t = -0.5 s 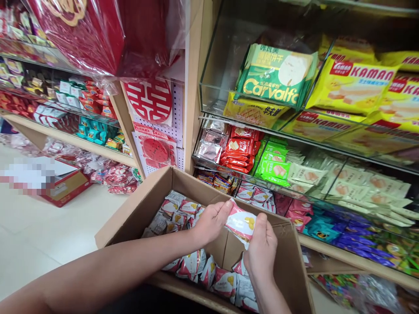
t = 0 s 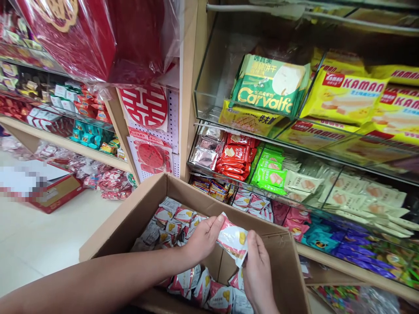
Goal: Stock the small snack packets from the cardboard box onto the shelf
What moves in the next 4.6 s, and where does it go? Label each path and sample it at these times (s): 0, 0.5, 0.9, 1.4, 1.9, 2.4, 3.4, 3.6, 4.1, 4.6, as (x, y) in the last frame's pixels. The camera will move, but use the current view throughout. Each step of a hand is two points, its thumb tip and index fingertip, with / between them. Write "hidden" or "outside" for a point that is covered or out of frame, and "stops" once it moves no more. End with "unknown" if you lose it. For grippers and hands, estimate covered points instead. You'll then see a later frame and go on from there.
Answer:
open cardboard box: (196, 251) (203, 246) (205, 241) (204, 238) (207, 259) (203, 258) (202, 260) (202, 260) (202, 260) (212, 266)
white and pink snack packet: (232, 239) (276, 212) (244, 204) (242, 203) hidden hidden hidden hidden hidden hidden
white and pink snack packet: (238, 279) (238, 279) (238, 279) (238, 279) (238, 279) (235, 273) (227, 250) (229, 262) (239, 241) (287, 225)
left hand: (226, 217)/(227, 235) (222, 222)/(223, 204) (217, 238)/(223, 207) (216, 228)/(221, 201) (217, 226)/(223, 201) (219, 226)/(228, 206) (236, 232)/(230, 240) (237, 237)/(228, 246) (237, 228)/(234, 241) (227, 218)/(230, 210)
right hand: (246, 234)/(240, 233) (276, 217)/(279, 214) (247, 212)/(245, 208) (245, 212)/(245, 210) (249, 270)/(247, 267) (240, 275)/(239, 268) (239, 238)/(235, 235) (240, 257)/(236, 256) (257, 236)/(250, 240) (293, 239)/(294, 225)

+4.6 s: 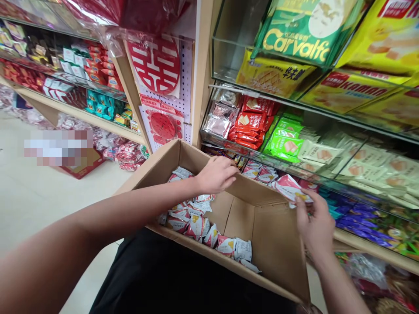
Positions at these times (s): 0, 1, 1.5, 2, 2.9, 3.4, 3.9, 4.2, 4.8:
open cardboard box: (219, 216) (217, 203) (218, 200) (221, 206) (213, 210) stops
white and pink snack packet: (243, 249) (243, 249) (243, 249) (243, 249) (244, 252) (248, 214) (240, 199) stops
left hand: (234, 180)/(237, 174) (218, 187)/(226, 167) (217, 185)/(227, 165) (217, 184)/(228, 165) (215, 185)/(227, 166) (228, 179)/(236, 167) (244, 210)/(241, 202) (241, 185)/(233, 191) (236, 174)/(227, 185)
right hand: (296, 200)/(299, 189) (273, 167)/(272, 163) unknown

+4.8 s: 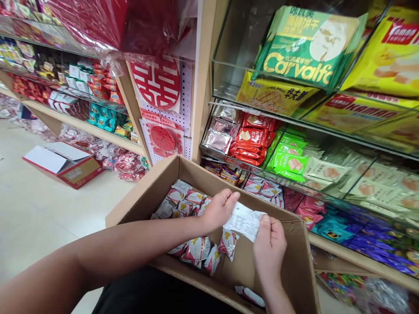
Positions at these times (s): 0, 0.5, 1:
white and pink snack packet: (244, 221) (242, 225) (252, 234)
left hand: (239, 194)/(230, 206) (241, 221)/(244, 203) (248, 232)/(241, 217)
right hand: (264, 218)/(258, 220) (256, 241)/(256, 228) (252, 239)/(266, 223)

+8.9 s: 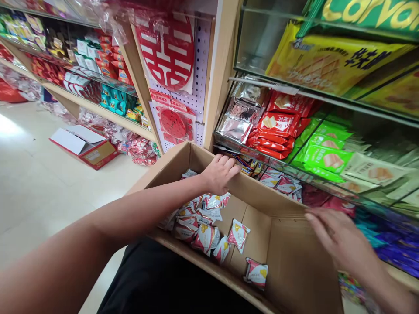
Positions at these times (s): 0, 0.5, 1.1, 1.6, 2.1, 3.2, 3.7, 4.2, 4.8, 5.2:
open cardboard box: (236, 229) (221, 229) (226, 227) (226, 227) (223, 221) (224, 221) (227, 218) (225, 221) (223, 222) (228, 229)
white and pink snack packet: (238, 235) (233, 242) (253, 205) (258, 219) (315, 196) (298, 193) hidden hidden hidden hidden
left hand: (228, 189)/(239, 169) (226, 188)/(240, 169) (250, 182)/(244, 202) (256, 190)/(245, 207) (231, 188)/(241, 170) (227, 187)/(240, 171) (228, 185)/(241, 170) (228, 186)/(241, 170) (228, 189)/(242, 170) (227, 189)/(242, 171)
right hand: (299, 216)/(295, 210) (241, 240)/(239, 233) (272, 198)/(256, 205) (264, 216)/(266, 201) (322, 206)/(315, 197) (302, 197)/(302, 195) (303, 181)/(299, 176) (289, 186)/(292, 185) (262, 223)/(258, 222) (226, 253)/(223, 245)

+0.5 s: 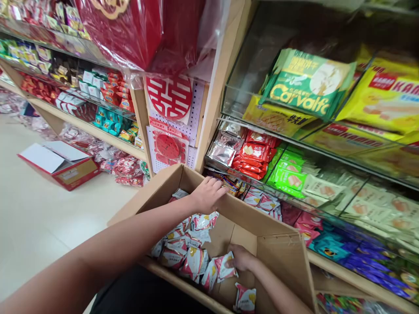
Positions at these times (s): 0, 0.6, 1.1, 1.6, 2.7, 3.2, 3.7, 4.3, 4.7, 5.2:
open cardboard box: (215, 246) (220, 240) (220, 240) (216, 239) (217, 239) (220, 236) (218, 239) (216, 240) (221, 247) (214, 241)
white and pink snack packet: (226, 266) (242, 221) (247, 233) (294, 213) (281, 211) hidden hidden hidden hidden hidden
white and pink snack packet: (209, 275) (209, 275) (209, 275) (209, 275) (209, 275) (209, 275) (209, 275) (209, 275) (215, 280) (244, 236)
left hand: (219, 206)/(230, 189) (239, 200)/(235, 219) (244, 207)/(236, 223) (223, 207)/(231, 189) (219, 206)/(230, 190) (220, 204)/(231, 190) (220, 204)/(231, 189) (220, 207)/(232, 190) (219, 208)/(231, 191) (244, 216)/(237, 228)
right hand: (233, 263)/(231, 256) (257, 214)/(245, 221) (252, 230)/(254, 217) (300, 221)/(295, 214) (285, 215)/(285, 213) (284, 200)/(281, 195) (273, 205)/(276, 203) (252, 240)/(248, 240) (219, 279)/(216, 270) (256, 224)/(253, 234)

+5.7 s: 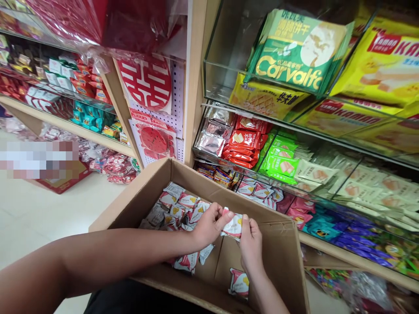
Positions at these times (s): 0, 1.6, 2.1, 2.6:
white and pink snack packet: (232, 225) (277, 199) hidden hidden
left hand: (233, 213)/(223, 217) (215, 207)/(219, 198) (213, 205)/(218, 198) (213, 204)/(218, 197)

